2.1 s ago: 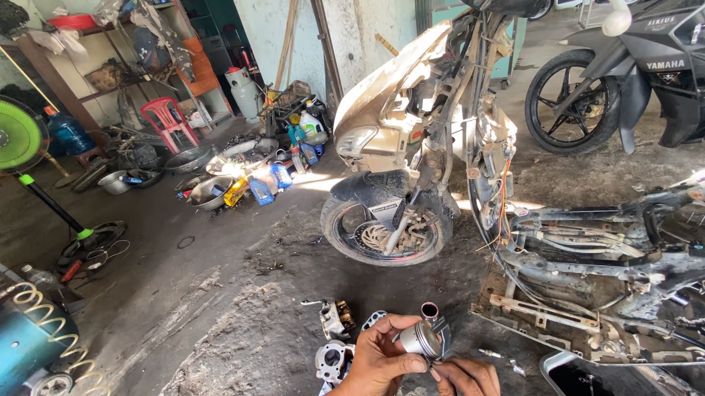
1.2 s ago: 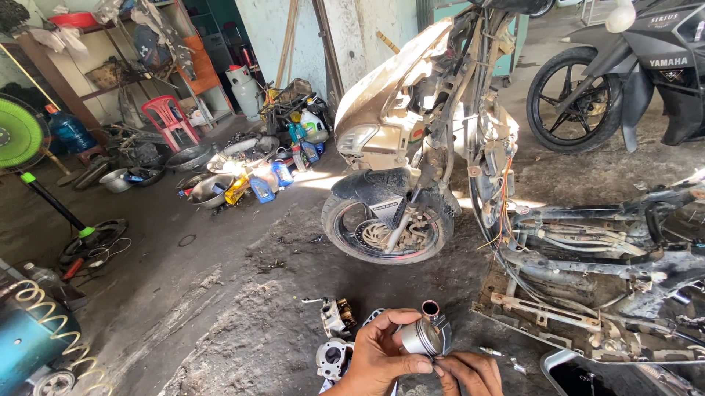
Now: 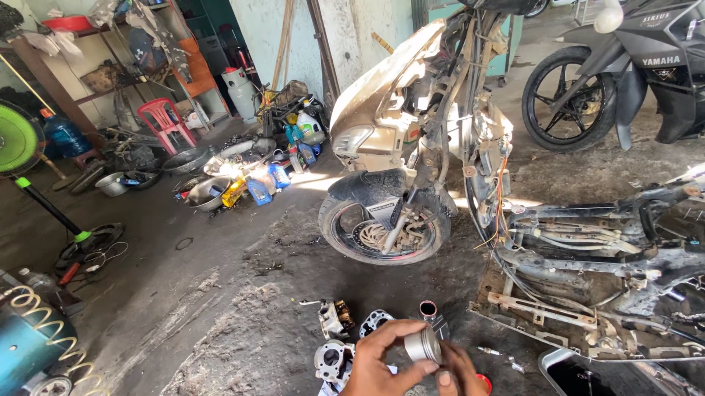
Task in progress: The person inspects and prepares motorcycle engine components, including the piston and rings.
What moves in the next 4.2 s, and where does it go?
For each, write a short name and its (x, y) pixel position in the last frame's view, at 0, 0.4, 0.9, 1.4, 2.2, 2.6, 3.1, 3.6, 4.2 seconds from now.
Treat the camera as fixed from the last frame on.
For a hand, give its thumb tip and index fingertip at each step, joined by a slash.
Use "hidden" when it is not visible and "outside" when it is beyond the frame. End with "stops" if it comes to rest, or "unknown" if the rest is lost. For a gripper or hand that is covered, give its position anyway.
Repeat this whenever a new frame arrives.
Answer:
silver engine piston: (423, 346) (433, 358) (433, 359) (437, 354) (431, 358) (431, 358) (434, 355) (433, 355) (414, 345)
left hand: (425, 365)/(422, 328) (432, 387)/(427, 337) (434, 382)/(421, 350) (423, 365)/(416, 349) (414, 360)/(409, 349) (414, 363)/(409, 351) (417, 365)/(410, 352) (420, 350)/(422, 339) (415, 349)/(423, 329)
right hand: (440, 368)/(440, 345) (447, 364)/(437, 349) (448, 364)/(436, 346) (450, 358)/(439, 345) (444, 356)/(433, 353) (445, 353)/(433, 353) (445, 354)/(434, 355) (449, 360)/(436, 346) (441, 349)/(428, 346)

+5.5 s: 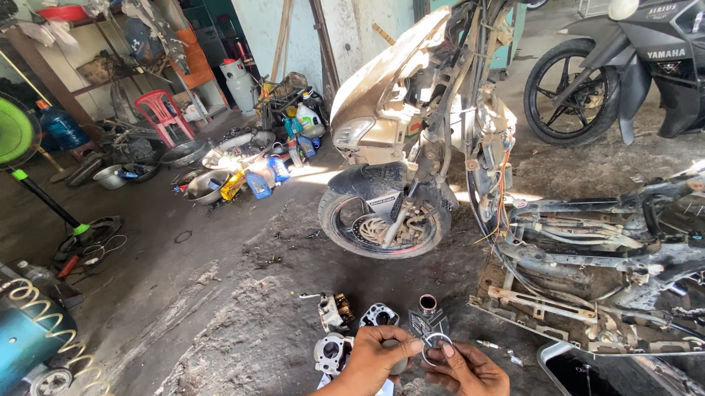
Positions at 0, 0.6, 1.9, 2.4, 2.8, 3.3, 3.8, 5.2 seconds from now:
silver engine piston: (394, 358) (387, 347) (412, 334) (418, 333) (418, 333) (418, 332) (421, 342) (413, 346)
thin metal piston rings: (437, 349) (457, 350) (454, 347) (437, 350) (435, 353) hidden hidden hidden
left hand: (417, 342)/(413, 350) (401, 322)/(404, 326) (423, 354)/(418, 311) (426, 360)/(419, 309) (428, 361)/(420, 310) (424, 353)/(418, 313) (406, 323)/(426, 328) (427, 367)/(413, 340)
right hand: (451, 347)/(443, 345) (457, 353)/(454, 347) (457, 351)/(465, 346) (439, 358)/(444, 352) (437, 358)/(441, 350) (433, 358)/(437, 349) (438, 358)/(442, 350) (443, 353)/(430, 342)

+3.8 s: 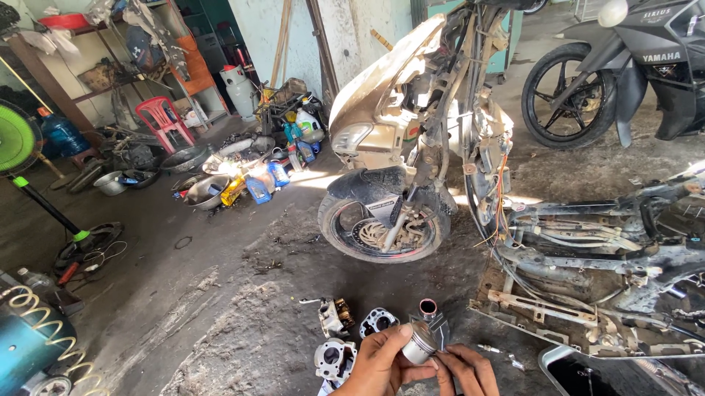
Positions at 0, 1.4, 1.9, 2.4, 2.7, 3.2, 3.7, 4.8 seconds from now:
silver engine piston: (420, 344) (412, 349) (395, 354) (394, 364) (394, 368) (388, 355) (401, 365) (417, 352)
left hand: (404, 325)/(425, 331) (426, 369)/(411, 342) (392, 321)/(409, 333) (422, 363)/(417, 361) (416, 347)/(416, 356) (401, 327)/(408, 336) (415, 340)/(417, 348) (423, 373)/(408, 300)
right hand: (437, 361)/(441, 353) (442, 356)/(429, 345) (446, 355)/(445, 347) (441, 355)/(440, 348) (449, 354)/(441, 351) (462, 358)/(463, 348) (425, 361)/(429, 352) (443, 365)/(437, 351)

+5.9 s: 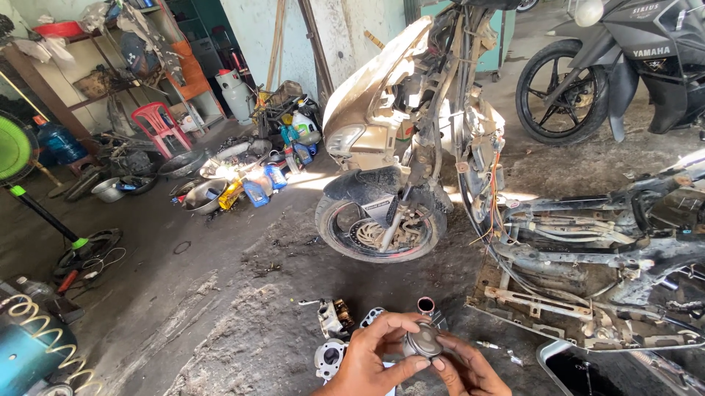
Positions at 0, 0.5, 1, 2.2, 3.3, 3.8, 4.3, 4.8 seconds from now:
silver engine piston: (423, 342) (423, 345) (420, 348) (399, 366) (400, 366) (401, 364) (419, 360) (429, 354)
thin metal piston rings: hidden hidden hidden hidden (434, 336) (439, 347) (483, 342) (474, 341)
left hand: (422, 365)/(414, 332) (424, 359)/(415, 335) (417, 359)/(406, 344) (411, 342)/(417, 353) (413, 336)/(415, 350) (412, 333)/(417, 349) (417, 353)/(432, 342) (428, 368)/(436, 334)
right hand: (439, 357)/(441, 339) (439, 365)/(445, 340) (434, 361)/(439, 335) (458, 349)/(455, 343) (455, 350)/(449, 346) (445, 358)/(443, 339) (477, 345)/(476, 342) (476, 349)/(480, 337)

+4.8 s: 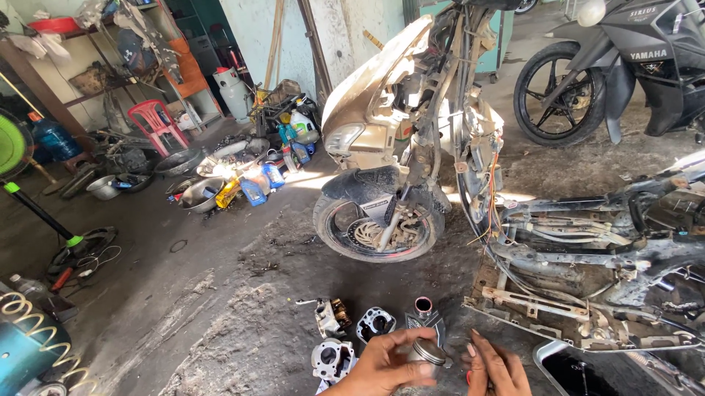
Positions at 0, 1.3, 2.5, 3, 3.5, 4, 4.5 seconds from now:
silver engine piston: (426, 355) (414, 347) stops
thin metal piston rings: (471, 342) (424, 343) hidden hidden hidden hidden hidden
left hand: (425, 369)/(433, 335) (407, 347)/(415, 318) (413, 361)/(414, 337) (410, 345)/(414, 335) (420, 356)/(421, 339) (418, 356)/(416, 342) (416, 350)/(417, 340)
right hand: (473, 350)/(477, 338) (439, 362)/(437, 353) (431, 363)/(429, 351) (414, 371)/(430, 345) (419, 369)/(433, 348) (421, 370)/(428, 350) (427, 367)/(431, 349)

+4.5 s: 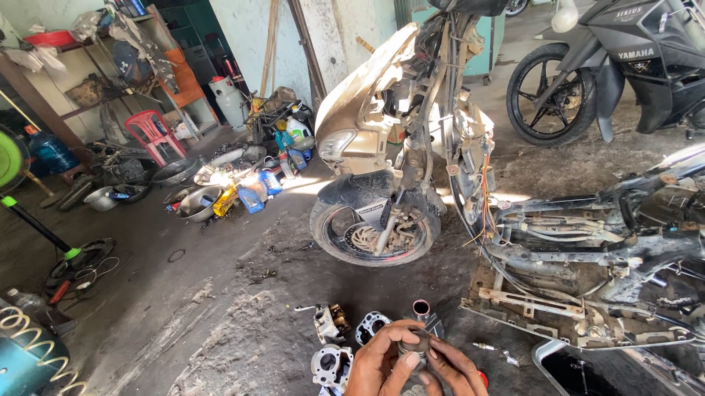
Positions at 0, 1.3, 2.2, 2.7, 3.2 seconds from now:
left hand: (413, 352)/(413, 342) (420, 370)/(420, 351) stops
right hand: (425, 368)/(428, 350) (431, 368)/(437, 336) (429, 371)/(435, 336) (429, 371)/(438, 340) (430, 371)/(437, 347)

